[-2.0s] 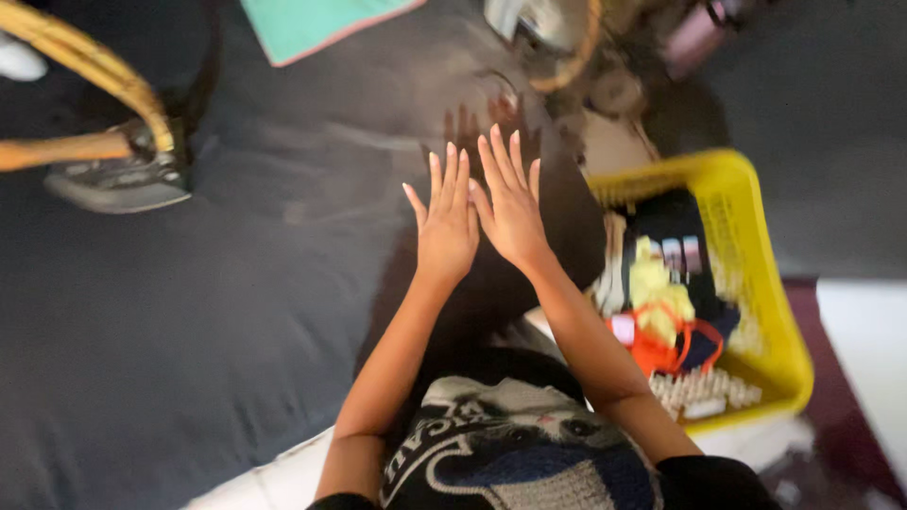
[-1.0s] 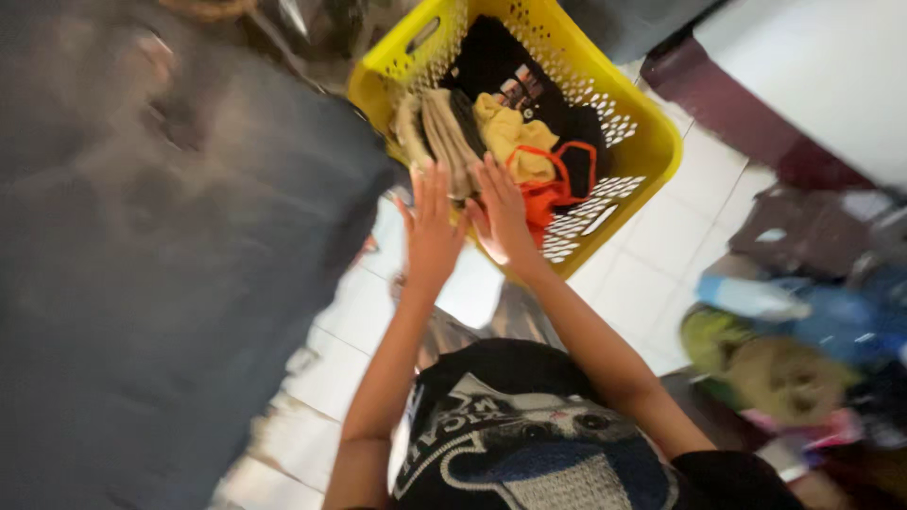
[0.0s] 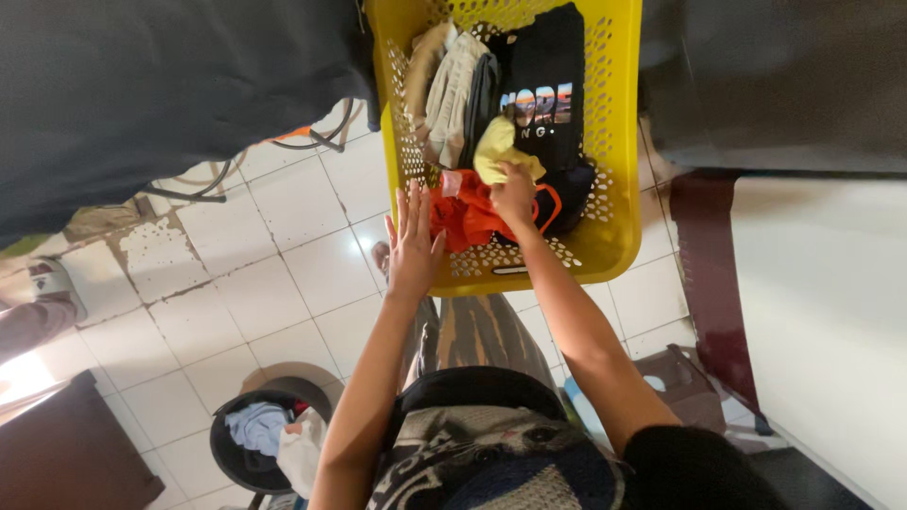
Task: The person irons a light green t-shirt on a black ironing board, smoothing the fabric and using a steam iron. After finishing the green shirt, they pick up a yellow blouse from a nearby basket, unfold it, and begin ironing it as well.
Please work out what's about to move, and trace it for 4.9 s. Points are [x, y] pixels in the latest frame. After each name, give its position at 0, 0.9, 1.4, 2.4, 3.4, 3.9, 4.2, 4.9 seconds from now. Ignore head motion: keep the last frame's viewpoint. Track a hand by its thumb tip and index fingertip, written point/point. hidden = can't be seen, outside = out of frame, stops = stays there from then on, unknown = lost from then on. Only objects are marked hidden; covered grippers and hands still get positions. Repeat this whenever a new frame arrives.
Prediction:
yellow blouse: [502, 152] [86, 134] outside outside outside outside outside outside
left hand: [444, 232]/[422, 188] outside outside outside outside outside outside outside
right hand: [502, 179]/[501, 147] [267, 87]/[240, 51] [16, 191]/[26, 154] outside outside [45, 26]/[97, 10] outside outside

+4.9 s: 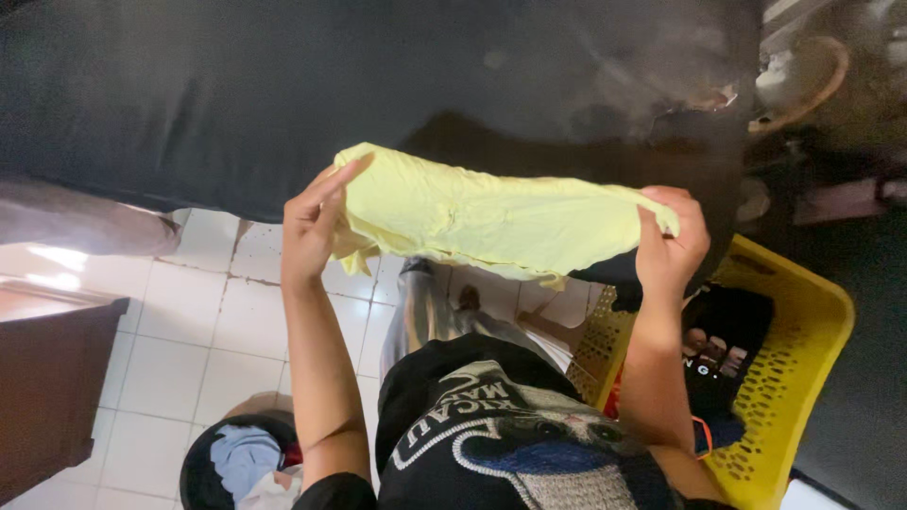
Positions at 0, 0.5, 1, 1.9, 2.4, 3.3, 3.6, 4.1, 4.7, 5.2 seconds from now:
yellow blouse: [489, 220] [465, 172] [454, 156] [445, 162] [422, 165] [402, 174] [399, 176] [403, 180] [416, 184] [422, 182]
left hand: [343, 188]/[353, 162] [353, 86]/[353, 38] [375, 186]/[346, 150] [275, 154]/[244, 134] [217, 140]/[185, 124] [271, 207]/[263, 188] [272, 207]/[258, 187] [269, 200]/[261, 188] [267, 191]/[274, 172] [326, 216]/[338, 188]
right hand: [642, 203]/[653, 196] [594, 78]/[604, 55] [596, 219]/[604, 212] [396, 232]/[395, 205] [275, 237]/[297, 173] [293, 202]/[299, 190] [294, 204]/[301, 196] [292, 206]/[300, 197] [311, 192]/[324, 187] [464, 238]/[480, 221]

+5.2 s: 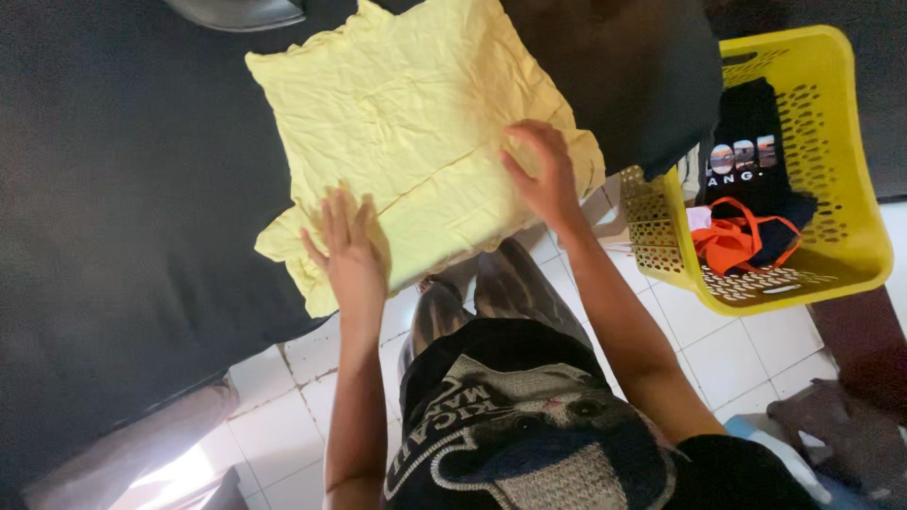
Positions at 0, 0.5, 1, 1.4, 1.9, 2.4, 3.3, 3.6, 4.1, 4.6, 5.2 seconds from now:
yellow blouse: [422, 149] [396, 182] stops
steam iron with wooden handle: [238, 13] [238, 13] [238, 13] [238, 13] [238, 13] [190, 34] outside [495, 37] [436, 138] [433, 132] [434, 94]
left hand: [374, 225]/[367, 194] [424, 169]/[392, 139] [364, 172]/[320, 158] [313, 164]/[277, 150] [281, 167]/[244, 153] [261, 160]/[226, 134] [279, 161]/[250, 137] [279, 166]/[253, 139] [273, 173]/[253, 147] [242, 205]/[229, 186] [271, 300]/[247, 293]
right hand: [501, 158]/[505, 132] [578, 90]/[578, 60] [468, 106]/[460, 60] [419, 65]/[412, 10] [315, 134]/[287, 100] [173, 10]/outside outside [510, 21]/outside [441, 146]/[412, 105] [425, 126]/[398, 99] [430, 97]/[408, 74]

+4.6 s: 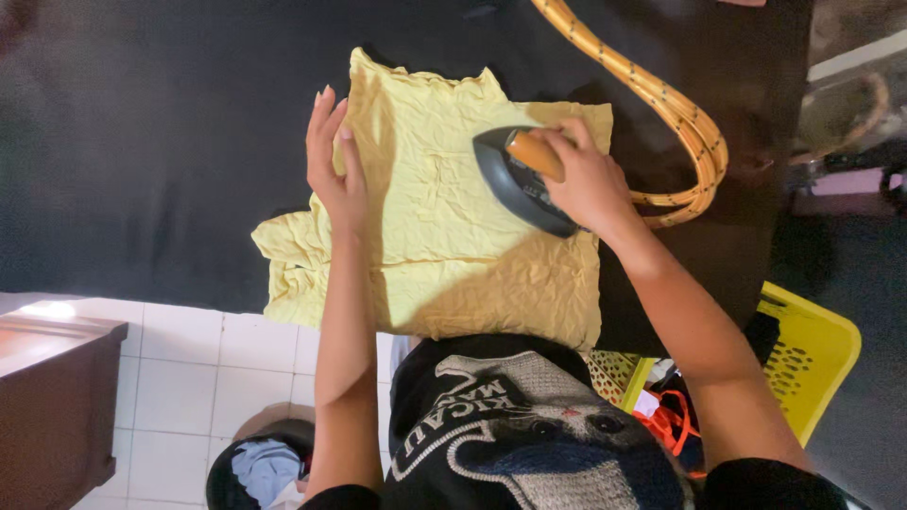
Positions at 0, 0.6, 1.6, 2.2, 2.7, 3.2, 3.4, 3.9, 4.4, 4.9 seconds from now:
yellow blouse: [446, 220] [446, 220] [439, 213] [436, 213] [452, 200] [460, 208] [462, 209] [471, 212] [465, 219] [456, 199]
steam iron with wooden handle: [530, 177] [551, 147] [479, 161] [435, 127] [488, 177] [399, 161] [456, 176] [375, 190] [408, 209] [453, 209]
left hand: [344, 128]/[344, 103] [296, 227]/[278, 206] [250, 217]/[230, 213] [250, 219]/[222, 214] [286, 222]/[257, 221] [274, 229]/[266, 231] [284, 223]/[270, 226] [280, 226]/[273, 226] [261, 245]/[245, 242] [284, 266]/[256, 255]
right hand: [543, 170]/[536, 133] [562, 149]/[556, 119] [471, 149]/[469, 118] [418, 106]/[418, 72] [486, 175]/[467, 141] [390, 152]/[377, 122] [446, 172]/[432, 141] [371, 181]/[346, 154] [404, 220]/[379, 196] [450, 210]/[433, 181]

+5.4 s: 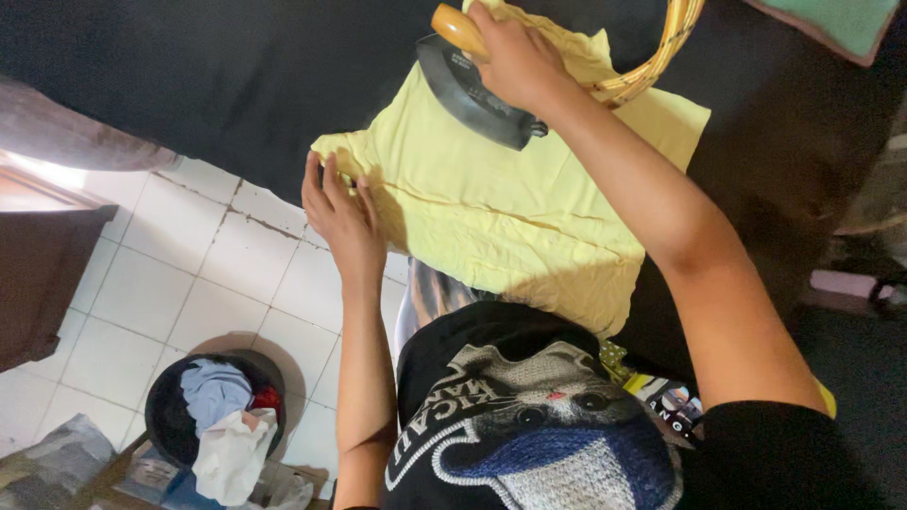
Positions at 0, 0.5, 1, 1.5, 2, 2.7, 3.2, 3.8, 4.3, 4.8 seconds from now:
yellow blouse: [510, 184] [510, 184] [510, 184] [510, 184] [510, 184] [509, 182] [516, 174] [537, 150] stops
steam iron with wooden handle: [478, 88] [646, 135] [626, 187] [648, 190] [658, 150] [679, 105] [636, 155] [589, 99] [555, 55] [641, 1]
left hand: [362, 180]/[332, 159] [373, 180]/[342, 144] [476, 183]/[469, 146] [480, 174]/[472, 133] [493, 166]/[489, 125] [487, 15]/outside [478, 1]/outside outside outside [411, 77]/[406, 63]
right hand: [472, 61]/[479, 27] [653, 112]/[677, 87] [645, 205]/[625, 173] [664, 200]/[658, 161] [679, 141]/[682, 112] [709, 102]/[721, 60] [650, 156]/[669, 93] [608, 83]/[618, 38] [581, 34]/outside outside

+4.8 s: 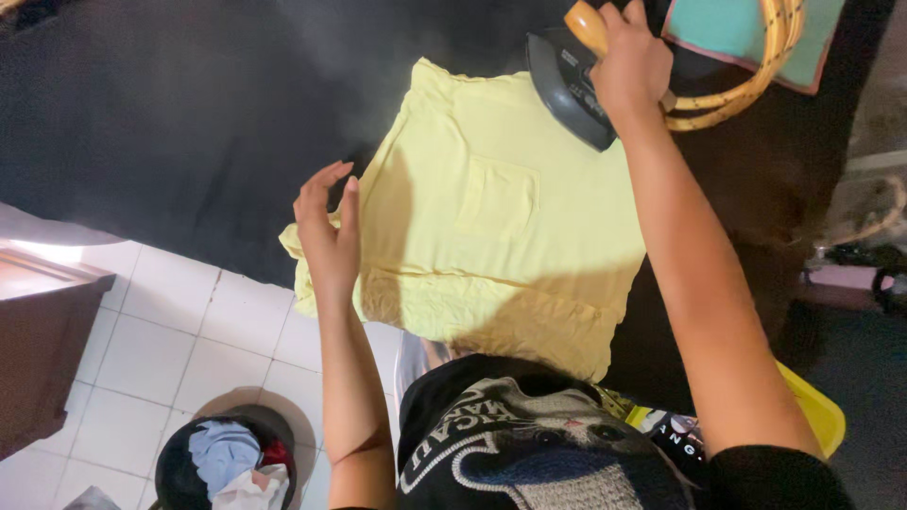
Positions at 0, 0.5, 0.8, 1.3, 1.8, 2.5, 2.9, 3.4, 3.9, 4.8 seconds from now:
yellow blouse: [482, 227] [482, 227] [482, 227] [512, 232] [527, 246] [513, 266] stops
steam iron with wooden handle: [575, 82] [602, 34] [603, 29] [622, 53] [606, 113] [544, 100] [522, 93] [481, 86] [502, 109] [522, 93]
left hand: [352, 183]/[348, 169] [369, 220]/[364, 207] [393, 150]/[392, 145] [442, 55]/[424, 51] [443, 56]/[427, 41] [420, 60]/[406, 44] [387, 100]/[372, 82] [365, 138]/[348, 121] [362, 160]/[342, 141] [352, 253]/[322, 232]
right hand: [601, 62]/[604, 18] outside [612, 27]/outside [638, 20]/outside [603, 103]/[615, 72] [548, 76]/outside [523, 80]/[510, 39] [478, 62]/[466, 18] [494, 103]/[482, 60] unknown

